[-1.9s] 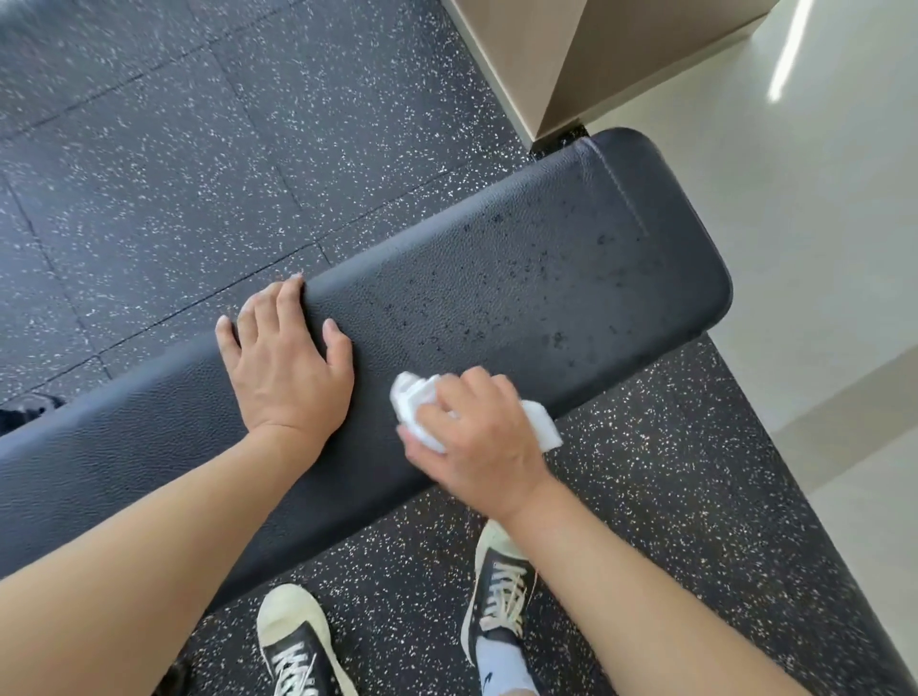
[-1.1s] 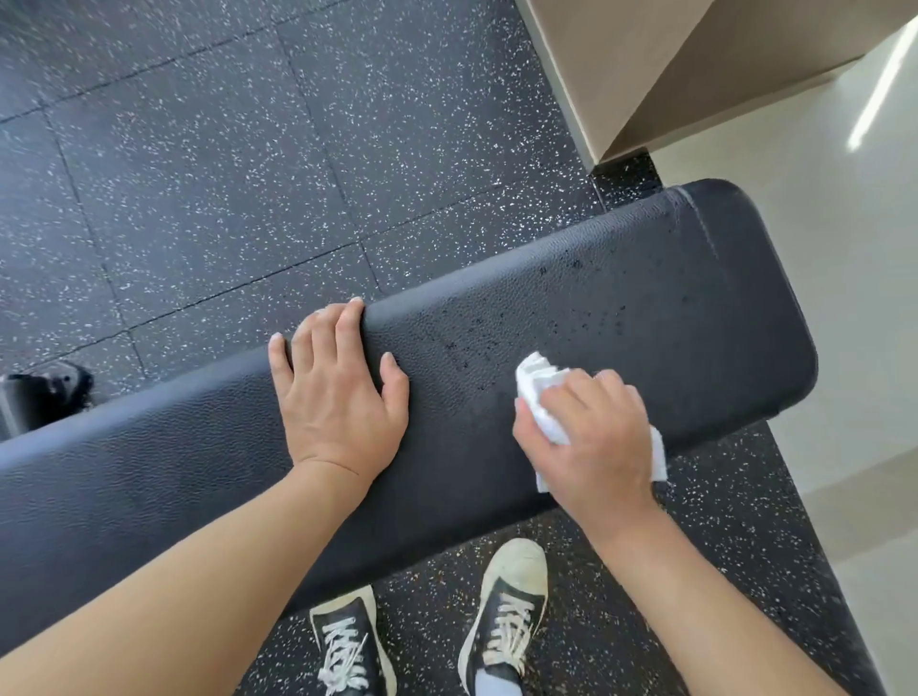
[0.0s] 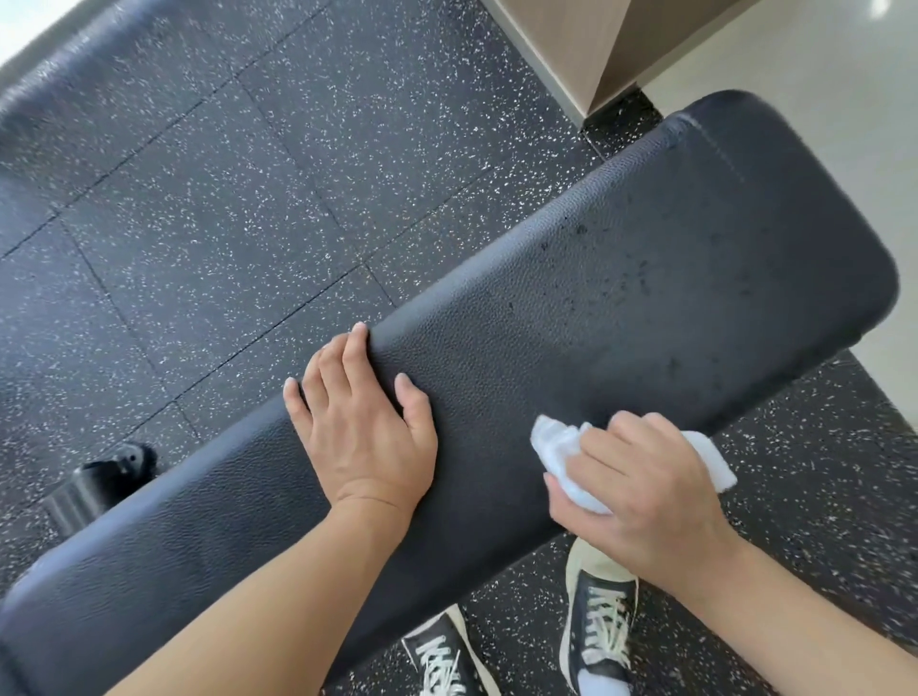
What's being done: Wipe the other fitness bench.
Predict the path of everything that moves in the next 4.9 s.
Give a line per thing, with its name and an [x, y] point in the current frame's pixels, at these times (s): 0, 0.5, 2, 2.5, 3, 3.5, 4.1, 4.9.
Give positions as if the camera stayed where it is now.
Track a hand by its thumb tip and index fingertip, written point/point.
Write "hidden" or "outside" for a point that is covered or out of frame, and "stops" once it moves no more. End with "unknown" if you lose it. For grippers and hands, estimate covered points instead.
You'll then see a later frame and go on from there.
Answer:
white tissue: [610, 462] [507, 278] [719, 410] [597, 464] [547, 497] [776, 409] [432, 475] [573, 338]
left hand: [397, 378]/[354, 332] [397, 377]/[355, 331] [421, 392]/[446, 322] [469, 311]/[453, 268] [475, 302]/[448, 266] [476, 301]/[449, 271] [310, 408]/[288, 380] [358, 393]/[344, 340]
right hand: [553, 449]/[595, 481] [433, 234]/[455, 249] [683, 368]/[709, 404] [545, 448]/[577, 473] [483, 474]/[497, 486] [736, 370]/[758, 409] [385, 493]/[414, 491] [528, 323]/[560, 346]

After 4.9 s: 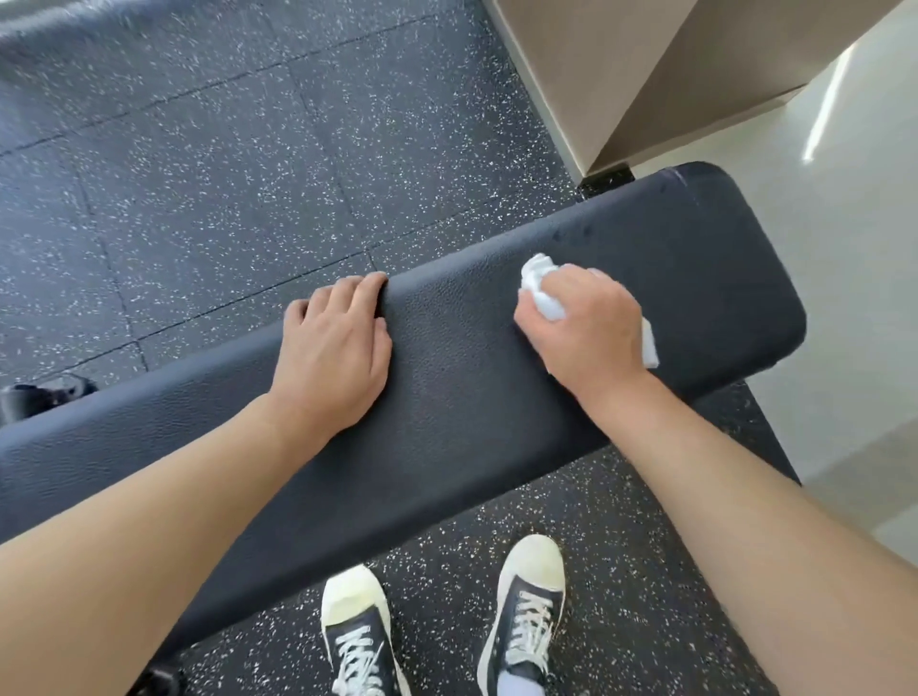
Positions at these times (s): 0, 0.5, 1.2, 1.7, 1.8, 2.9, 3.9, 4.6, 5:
white tissue: [571, 307] [705, 357] [759, 340] [578, 356] [599, 356] [678, 347] [733, 374] [600, 295] [701, 222]
left hand: [380, 321]/[372, 279] [506, 261]/[484, 251] [510, 261]/[485, 242] [508, 263]/[479, 241] [509, 263]/[483, 241] [503, 265]/[480, 243] [507, 261]/[483, 242] [506, 268]/[491, 235] [519, 280]/[533, 224]
right hand: [537, 290]/[561, 310] [679, 334]/[689, 353] [743, 306]/[742, 327] [528, 332]/[543, 347] [549, 340]/[571, 354] [645, 324]/[653, 348] [699, 353]/[714, 378] [562, 282]/[579, 300] [673, 185]/[679, 212]

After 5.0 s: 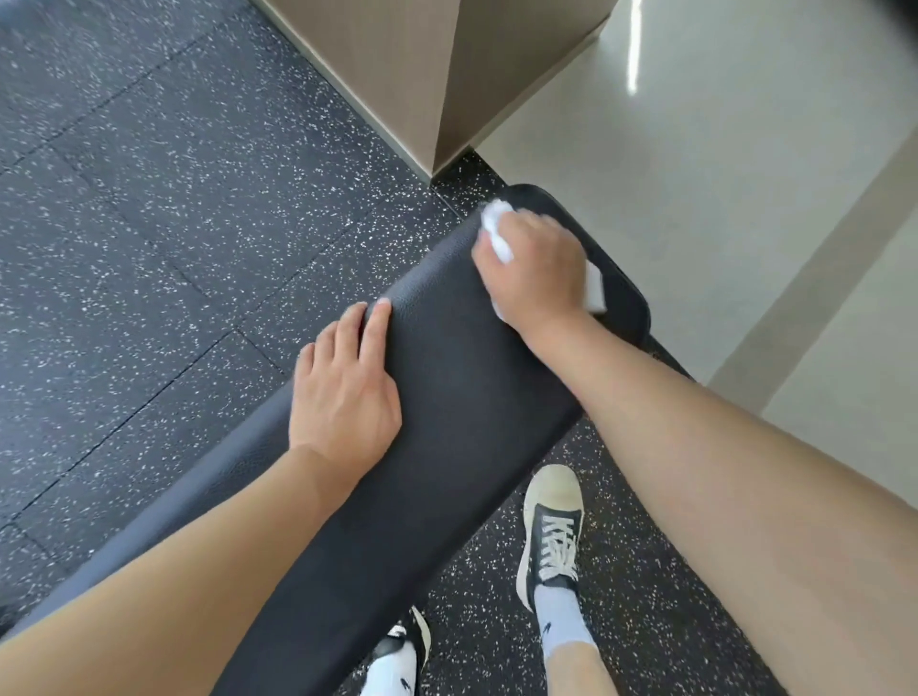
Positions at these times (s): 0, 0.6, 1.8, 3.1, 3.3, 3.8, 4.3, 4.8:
white tissue: [528, 258] [604, 301] [588, 234] [581, 222] [651, 296] [646, 327] [606, 401] [597, 411]
left hand: [375, 375]/[371, 308] [437, 263]/[425, 252] [471, 236]/[452, 243] [470, 231]/[446, 234] [476, 232]/[447, 226] [503, 386]/[541, 328] stops
right hand: [490, 231]/[507, 251] [570, 283]/[591, 304] [577, 220]/[588, 235] [566, 200]/[583, 230] [646, 269]/[657, 303] [664, 291]/[647, 314] [620, 381]/[605, 411] [616, 392]/[599, 416]

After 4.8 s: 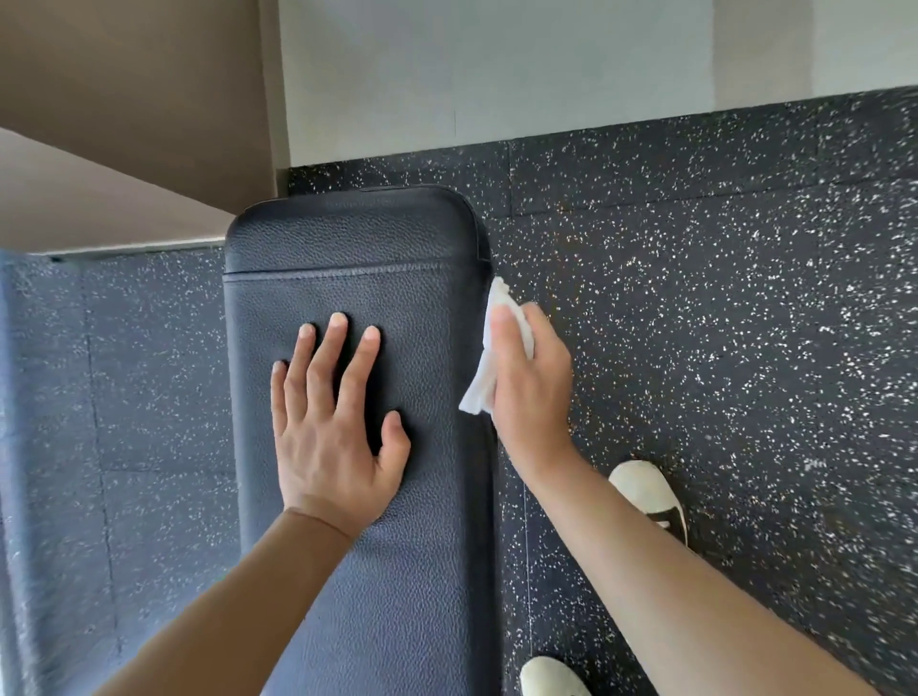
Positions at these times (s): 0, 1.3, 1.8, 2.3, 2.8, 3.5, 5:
white tissue: [496, 347] [485, 388] [495, 579] outside [492, 672] outside outside
left hand: [390, 408]/[363, 329] [396, 599]/[368, 529] [395, 598]/[369, 534] [394, 612]/[375, 543] outside outside outside
right hand: [499, 308]/[502, 351] [492, 351]/[493, 394] [506, 539]/[507, 592] outside [486, 646]/[503, 673] [497, 691]/outside outside

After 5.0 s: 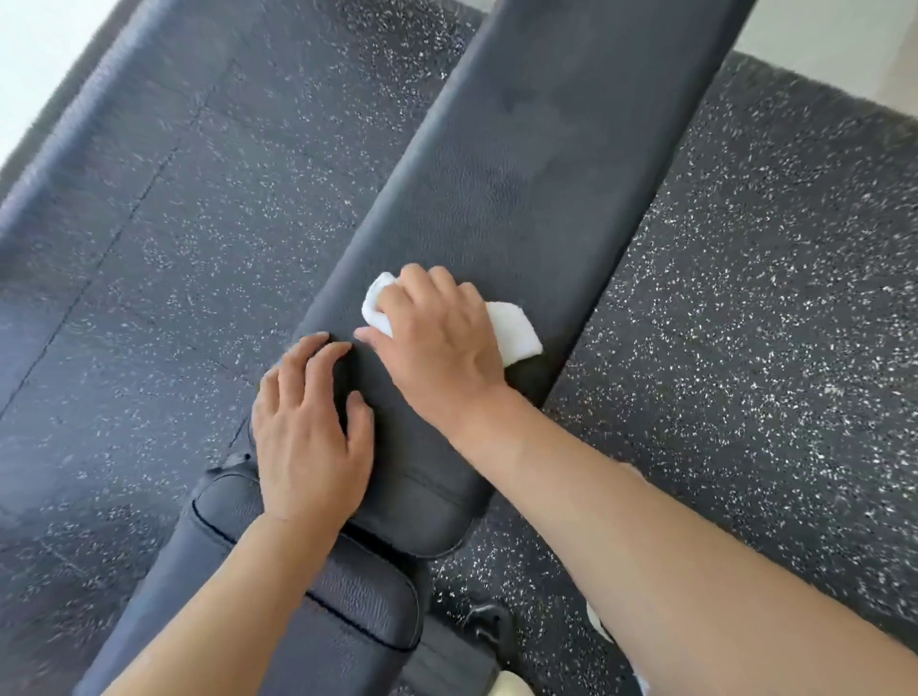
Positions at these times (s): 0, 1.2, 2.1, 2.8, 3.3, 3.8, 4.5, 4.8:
white tissue: [452, 323] [389, 197] [364, 192] outside outside outside outside [618, 28]
left hand: [352, 395]/[338, 347] [288, 382]/[281, 371] [272, 310]/[315, 337] [417, 102]/[438, 139] [482, 21]/[490, 63] outside/[524, 11] outside/[518, 4] [532, 16]/[491, 25]
right hand: [360, 326]/[390, 308] [348, 210]/[375, 204] [329, 234]/[353, 213] [450, 32]/[478, 9] outside outside outside [578, 32]/[579, 41]

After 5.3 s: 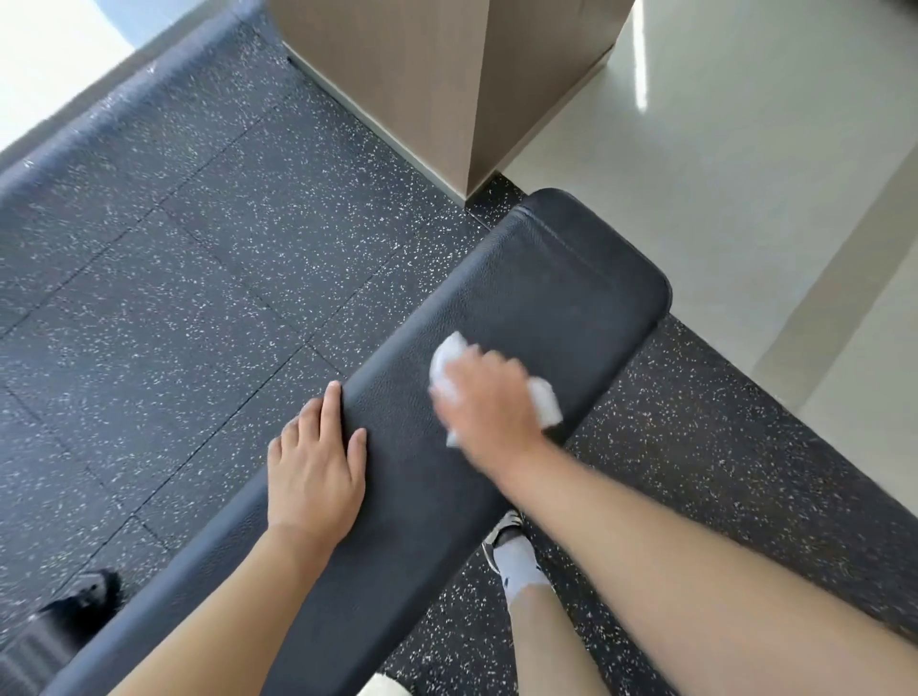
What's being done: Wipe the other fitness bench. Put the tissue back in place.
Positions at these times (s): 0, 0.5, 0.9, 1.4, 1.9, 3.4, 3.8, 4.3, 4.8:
white tissue: [485, 390] [410, 507] hidden hidden hidden hidden hidden hidden hidden
left hand: [357, 432]/[328, 393] [166, 562]/[155, 501] unknown
right hand: [446, 384]/[459, 363] [358, 490]/[386, 466] unknown

